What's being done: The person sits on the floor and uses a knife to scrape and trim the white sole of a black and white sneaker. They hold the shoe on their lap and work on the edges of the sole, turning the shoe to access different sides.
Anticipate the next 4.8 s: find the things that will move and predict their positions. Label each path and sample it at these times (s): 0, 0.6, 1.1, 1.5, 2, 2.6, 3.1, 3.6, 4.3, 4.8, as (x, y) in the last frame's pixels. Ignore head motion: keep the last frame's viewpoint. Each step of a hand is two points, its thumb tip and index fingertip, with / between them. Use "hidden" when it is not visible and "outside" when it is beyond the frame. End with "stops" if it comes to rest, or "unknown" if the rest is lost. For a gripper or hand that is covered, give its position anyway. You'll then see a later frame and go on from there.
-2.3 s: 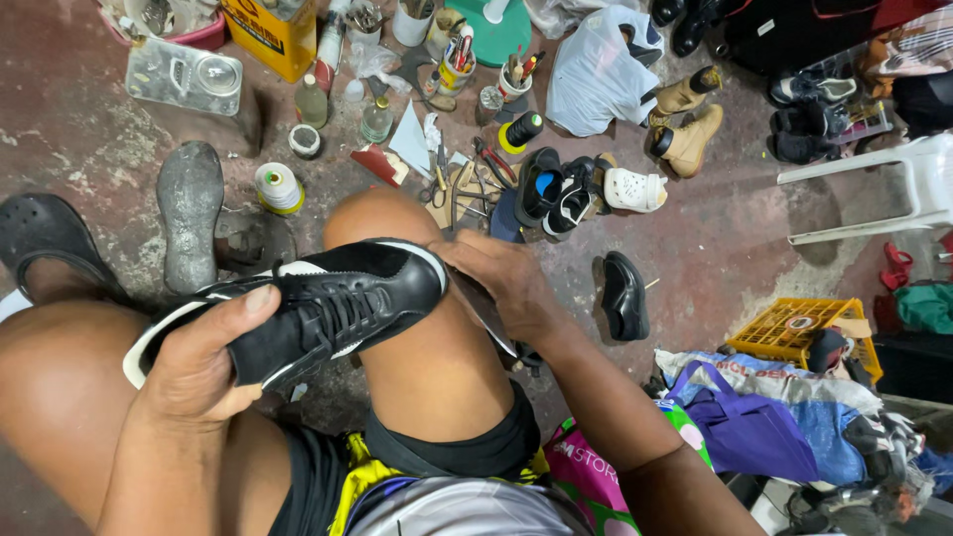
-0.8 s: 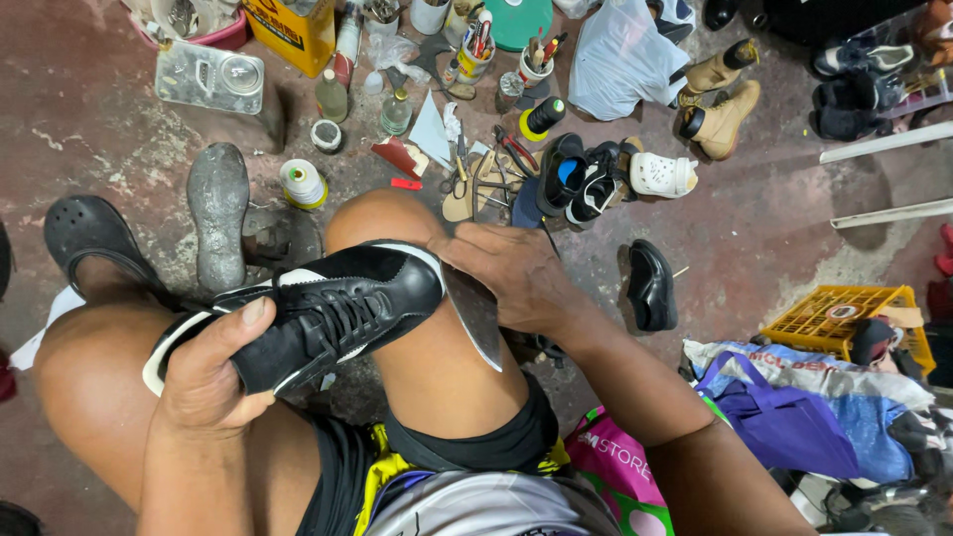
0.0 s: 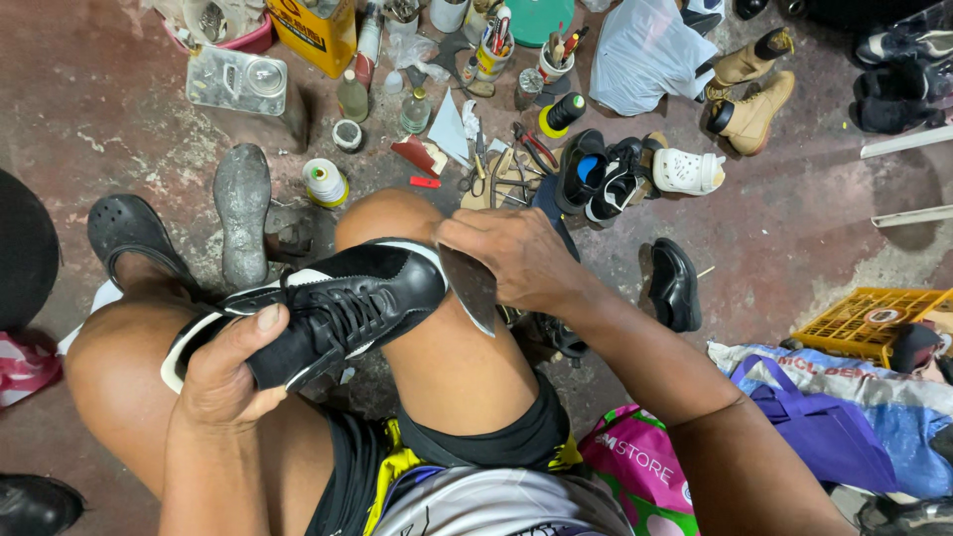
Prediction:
black and white sneaker: (313, 310) (302, 337) (310, 350) (293, 319) (283, 271) (290, 294) (286, 373) (366, 409) (316, 461) (224, 498)
wide-bladed knife: (471, 283) (446, 283) (457, 291) (503, 233) (486, 147) (515, 187) (569, 277) (511, 313) (422, 389) (474, 398)
left hand: (271, 314)/(323, 295) (261, 331)/(318, 309) (277, 347)/(335, 321) (271, 333)/(316, 301) (270, 294)/(322, 256) (404, 393)/(391, 328) (393, 428)/(389, 408) (440, 505)/(445, 463) outside outside
right hand: (453, 277)/(445, 242) (467, 290)/(448, 254) (464, 288)/(456, 259) (437, 264)/(437, 257) (413, 185)/(418, 205) (445, 233)/(445, 229) (491, 309)/(491, 298) (409, 383)/(399, 335) (347, 477)/(337, 416) (397, 450)/(405, 430)

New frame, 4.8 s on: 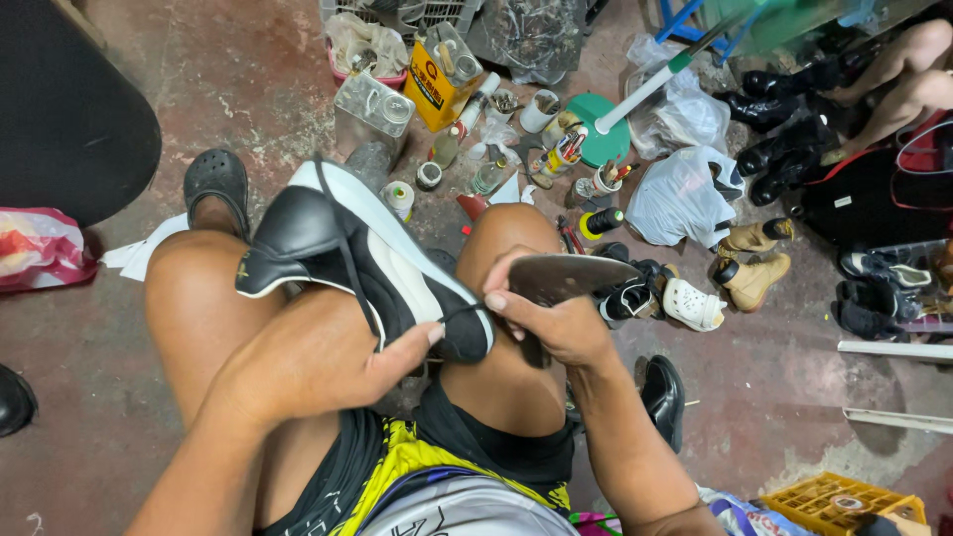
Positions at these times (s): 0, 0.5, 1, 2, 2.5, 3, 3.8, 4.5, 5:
black and white sneaker: (372, 265) (334, 322) (402, 471) (385, 436) (403, 464) (412, 497) (436, 495) (454, 504) (470, 494)
wide-bladed knife: (563, 277) (570, 395) (533, 401) (487, 387) (499, 429) (521, 410) (534, 405) (553, 410) (560, 460)
left hand: (427, 340)/(398, 347) (356, 382)/(373, 347) (383, 496)/(430, 468) (391, 439)/(343, 462) (409, 456)/(353, 477) (413, 466)/(395, 488) (438, 463)/(373, 477) (454, 471)/(468, 478) (463, 459)/(479, 430)
right hand: (490, 299)/(493, 295) (541, 402)/(516, 392) (550, 397)/(519, 374) (487, 363)/(482, 369) (497, 386)/(504, 396) (473, 413)/(496, 424) (479, 399)/(501, 407) (492, 414)/(523, 422) (555, 488)/(516, 421)

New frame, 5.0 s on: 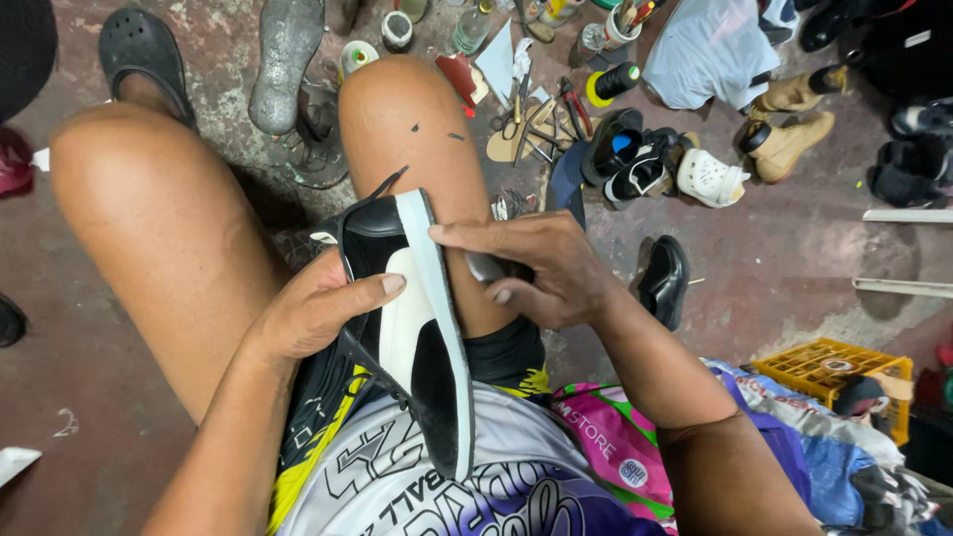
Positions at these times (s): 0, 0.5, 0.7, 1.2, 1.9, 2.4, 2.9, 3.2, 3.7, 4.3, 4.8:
black and white sneaker: (407, 323) (388, 317) (390, 314) (407, 320) (432, 346) (440, 358) (439, 359) (444, 360) (449, 369) (451, 378) (457, 378)
wide-bladed knife: (499, 270) (468, 269) (464, 233) (512, 188) (510, 276) (534, 272) (550, 210) (560, 209) (574, 225) (582, 238) (599, 246)
left hand: (392, 284)/(419, 255) (377, 280)/(401, 256) (376, 273)/(401, 267) (397, 269)/(411, 285) (420, 294)/(441, 304) (428, 304)/(446, 311) (431, 306)/(435, 323) (434, 311)/(436, 318) (442, 322)/(446, 331) (445, 323)/(442, 338) (450, 324)/(452, 334)
right hand: (486, 300)/(446, 230) (459, 284)/(421, 232) (449, 228)/(454, 217) (431, 223)/(467, 216) (495, 264)/(462, 240) (506, 282)/(488, 256) (458, 251)/(496, 235) (466, 255)/(501, 239) (482, 272)/(513, 253) (498, 286)/(528, 268) (513, 301)/(540, 284)

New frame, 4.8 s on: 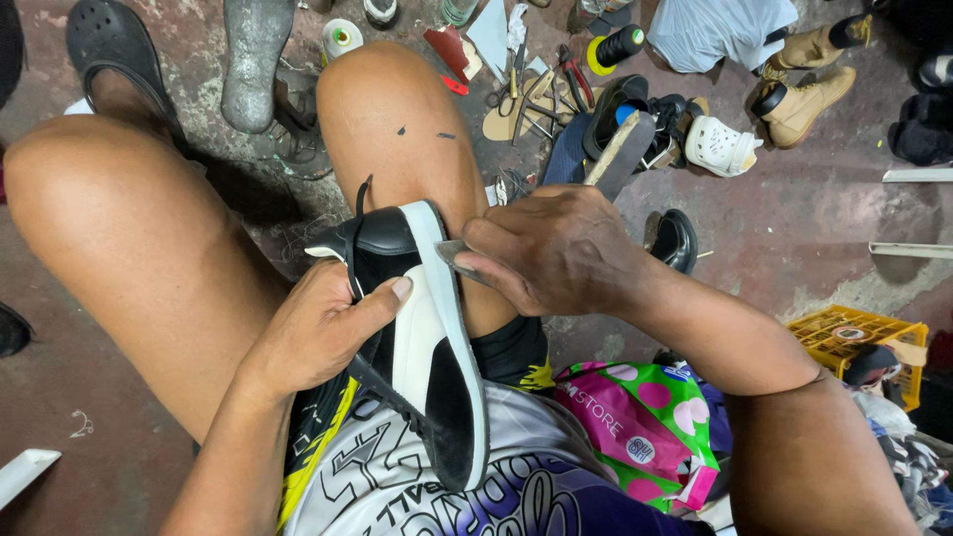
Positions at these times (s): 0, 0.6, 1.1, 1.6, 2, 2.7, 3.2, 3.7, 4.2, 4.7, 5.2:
black and white sneaker: (415, 335) (411, 333) (398, 340) (387, 347) (389, 345) (396, 361) (405, 370) (400, 365) (404, 366) (399, 375) (393, 374)
wide-bladed knife: (536, 211) (519, 205) (511, 223) (520, 275) (512, 238) (511, 253) (537, 268) (536, 268) (526, 271) (527, 287) (523, 297)
left hand: (406, 287)/(411, 297) (401, 292)/(389, 303) (388, 298)/(391, 309) (379, 305)/(383, 316) (379, 306)/(382, 314) (387, 320)/(380, 330) (397, 327)/(395, 338) (391, 327)/(392, 333) (394, 330)/(396, 334) (387, 337)/(391, 345) (383, 336)/(376, 346)
right hand: (460, 264)/(486, 248) (435, 247)/(475, 241) (433, 272)/(461, 261) (447, 330)/(471, 312) (429, 271)/(460, 266) (422, 297)/(464, 295) (447, 324)/(476, 309) (441, 319)/(476, 306) (439, 324)/(465, 312) (460, 344)/(479, 332) (471, 345)/(476, 329)

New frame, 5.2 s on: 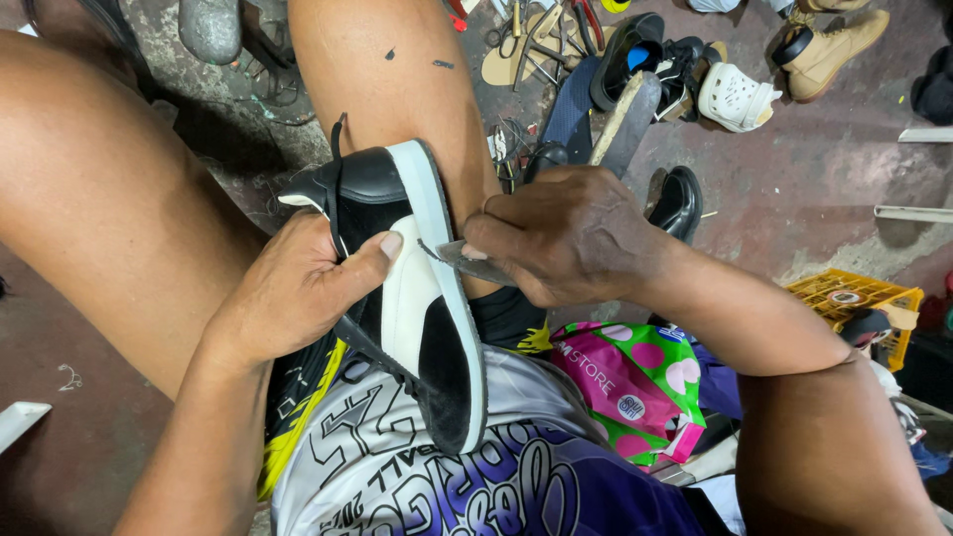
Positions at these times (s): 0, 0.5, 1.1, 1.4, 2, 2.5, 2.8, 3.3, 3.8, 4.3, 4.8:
wide-bladed knife: (543, 208) (538, 215) (535, 221) (526, 217) (543, 227) (528, 229) (533, 234) (528, 249) (534, 255) (551, 273) (535, 289)
left hand: (395, 246)/(387, 259) (395, 254)/(403, 264) (389, 253)/(388, 259) (390, 246)/(386, 254) (399, 249)/(389, 256) (390, 248)/(384, 261) (387, 251)/(391, 247) (384, 250)/(388, 246) (388, 256)/(375, 277) (399, 263)/(390, 272) (377, 253)/(380, 263)
right hand: (486, 260)/(493, 241) (478, 264)/(488, 251) (484, 273)/(481, 255) (460, 260)/(478, 252) (492, 284)/(493, 267) (460, 270)/(481, 261) (474, 287)/(485, 270) (481, 300)/(482, 285) (469, 298)/(484, 288) (497, 326)/(497, 306) (497, 324)/(504, 314)

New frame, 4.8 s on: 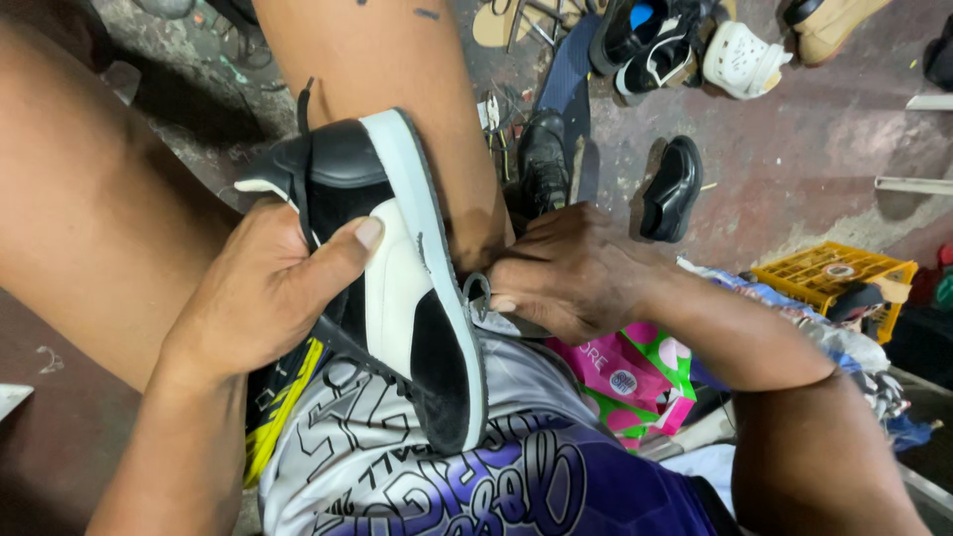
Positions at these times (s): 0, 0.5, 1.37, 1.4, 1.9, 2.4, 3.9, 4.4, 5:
black and white sneaker: (390, 272) (246, 209) hidden hidden hidden hidden outside hidden hidden
wide-bladed knife: (543, 268) (556, 162) hidden hidden hidden hidden hidden hidden hidden
left hand: (372, 232)/(376, 242) (197, 184)/(256, 171) unknown
right hand: (502, 306)/(510, 295) (555, 106)/(520, 115) unknown

